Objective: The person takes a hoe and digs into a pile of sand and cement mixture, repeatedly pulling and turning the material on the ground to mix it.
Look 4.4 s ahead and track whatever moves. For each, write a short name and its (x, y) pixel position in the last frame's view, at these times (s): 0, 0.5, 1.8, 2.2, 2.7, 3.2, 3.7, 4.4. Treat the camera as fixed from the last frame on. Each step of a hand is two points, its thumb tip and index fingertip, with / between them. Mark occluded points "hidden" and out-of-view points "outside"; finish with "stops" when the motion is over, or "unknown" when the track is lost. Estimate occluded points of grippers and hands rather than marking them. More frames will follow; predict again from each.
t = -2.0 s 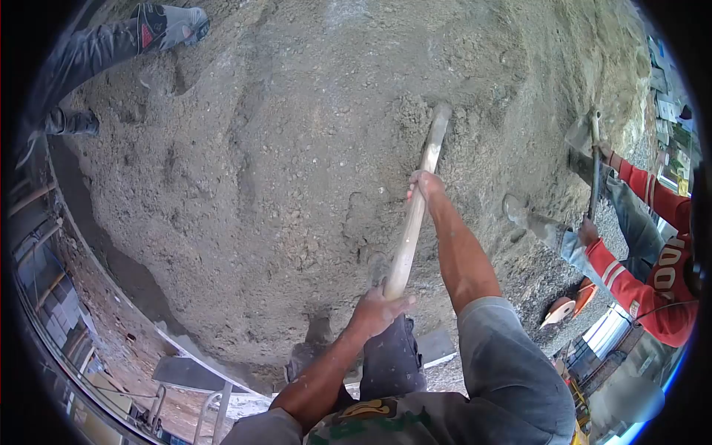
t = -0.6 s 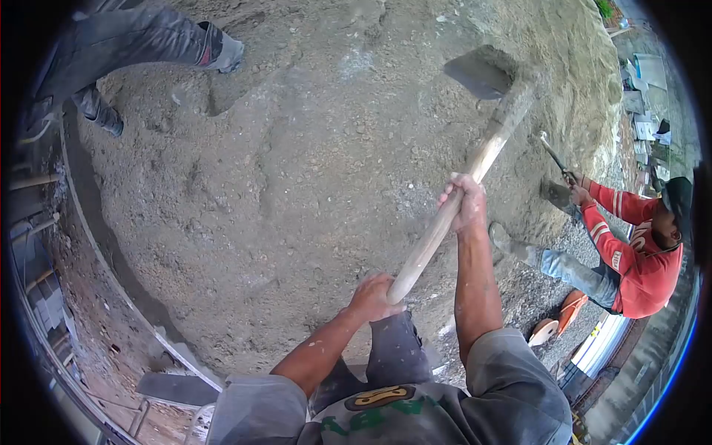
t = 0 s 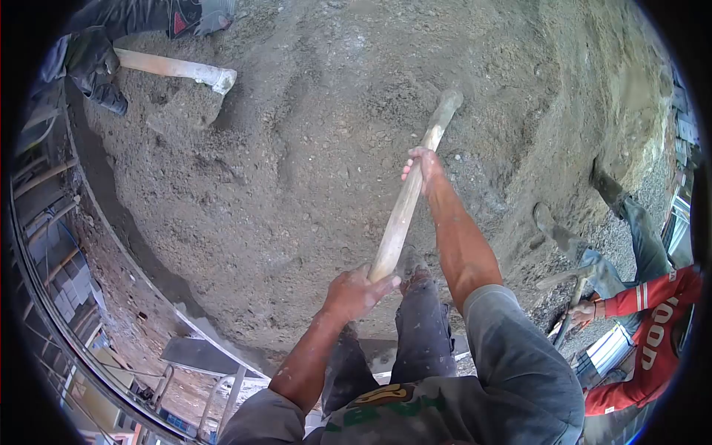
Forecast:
wooden-handled hoe: (418, 176) (232, 307) (447, 208) (284, 324) (281, 292) (256, 350) (265, 355) (266, 371)
left hand: (390, 280)/(371, 275) (214, 391)/(206, 387) (411, 311)/(389, 311) (275, 407)/(267, 398) (311, 384)/(306, 372) (282, 414)/(281, 407) (317, 414)/(313, 410) (313, 422)/(315, 422)
right hand: (410, 148)/(410, 150) (217, 321)/(219, 322) (439, 187)/(436, 190) (272, 333)/(274, 333) (276, 290)/(280, 290) (258, 336)/(261, 335) (260, 372)/(263, 370) (268, 374)/(271, 371)

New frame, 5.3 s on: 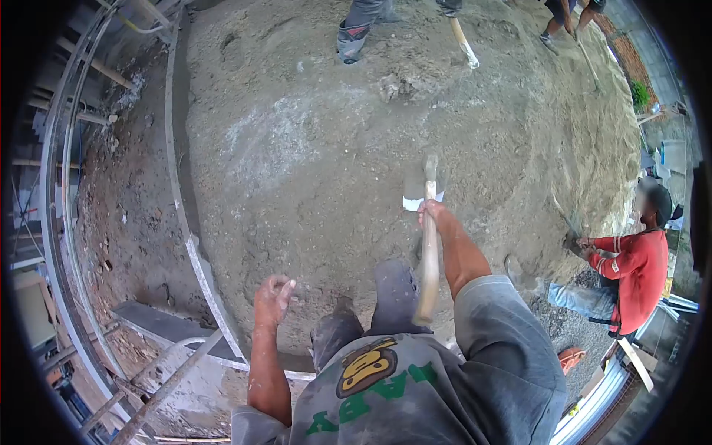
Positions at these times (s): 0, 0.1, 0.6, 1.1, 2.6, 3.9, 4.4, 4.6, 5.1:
wooden-handled hoe: (429, 228) (456, 238) (470, 289) (462, 276) (430, 230) (324, 252) (362, 242) (387, 207) (398, 188)
left hand: (294, 286)/(286, 284) (284, 281)/(278, 284) (407, 222)/(395, 221) (370, 150)/(360, 152) (289, 103)/(279, 112) (154, 116)/(154, 122) (224, 102)/(219, 109) (244, 81)/(236, 91) (273, 70)/(261, 81)
right hand: (418, 210)/(419, 212) (443, 234)/(445, 236) (465, 323)/(465, 318) (447, 304)/(448, 300) (414, 261)/(415, 263) (302, 282)/(309, 281) (336, 261)/(339, 269) (370, 223)/(372, 228) (383, 204)/(383, 209)

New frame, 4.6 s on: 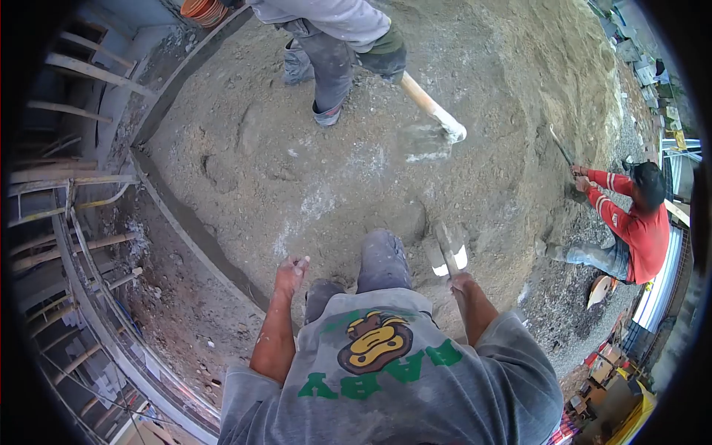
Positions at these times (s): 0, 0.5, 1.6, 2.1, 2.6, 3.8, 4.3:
wooden-handled hoe: (452, 267) (454, 250) (362, 184) (290, 287) (330, 198) (293, 143) (334, 87)
left hand: (308, 261)/(303, 267) (333, 249)/(326, 257) (342, 230)/(334, 232) (263, 345)/(258, 343) (301, 275)/(298, 270) (254, 226)/(254, 221) (298, 126)/(298, 130)
right hand: (447, 285)/(448, 287) (450, 270)/(451, 272) (369, 164)/(368, 166) (290, 281)/(290, 281) (330, 194)/(331, 194) (299, 137)/(299, 140) (354, 75)/(355, 77)

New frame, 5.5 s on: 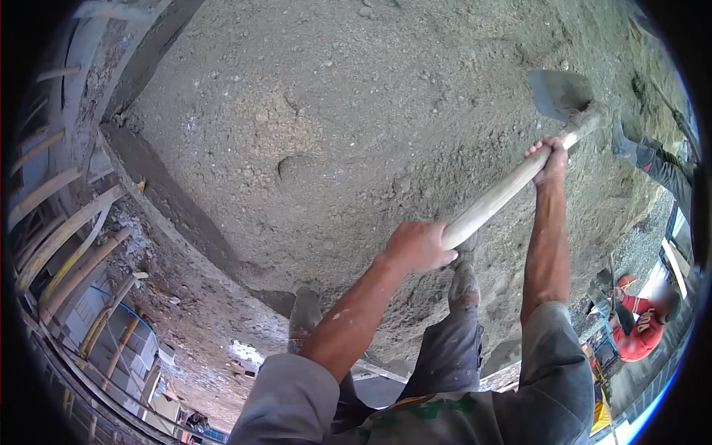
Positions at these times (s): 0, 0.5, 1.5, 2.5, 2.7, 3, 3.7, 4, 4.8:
wooden-handled hoe: (534, 164) (288, 252) (555, 32) (214, 160) (452, 47) (452, 0) (190, 142) (431, 34) (202, 251)
left hand: (448, 266)/(436, 241) (246, 359)/(238, 340) (488, 98)/(469, 84) (179, 296)/(172, 288) (332, 240)/(318, 220) (338, 51)/(342, 43) (166, 283)/(161, 274) (362, 228)/(350, 208) (243, 387)/(236, 375)
right hand: (539, 139)/(538, 139) (305, 215)/(306, 217) (553, 31)/(551, 34) (183, 158)/(190, 159) (430, 49)/(428, 53) (477, 1)/(476, 6) (180, 129)/(190, 128) (432, 26)/(434, 31) (183, 262)/(189, 262)

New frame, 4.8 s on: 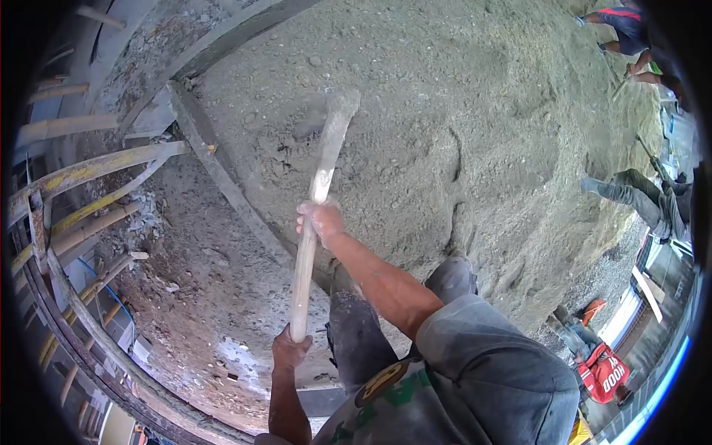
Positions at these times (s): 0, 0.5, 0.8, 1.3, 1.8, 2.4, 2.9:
wooden-handled hoe: (317, 200) (434, 229) (407, 299) (566, 201) (448, 275) (494, 205) (474, 269)
left hand: (313, 336)/(302, 328) (423, 325)/(408, 319) (346, 387)/(336, 373) (533, 239)/(525, 230) (431, 363)/(412, 358) (463, 276)/(449, 270) (443, 332)/(425, 320)
right hand: (303, 203)/(306, 205) (422, 216)/(419, 218) (417, 290)/(416, 292) (567, 188)/(564, 188) (436, 269)/(433, 271) (485, 196)/(482, 197) (470, 261)/(464, 264)

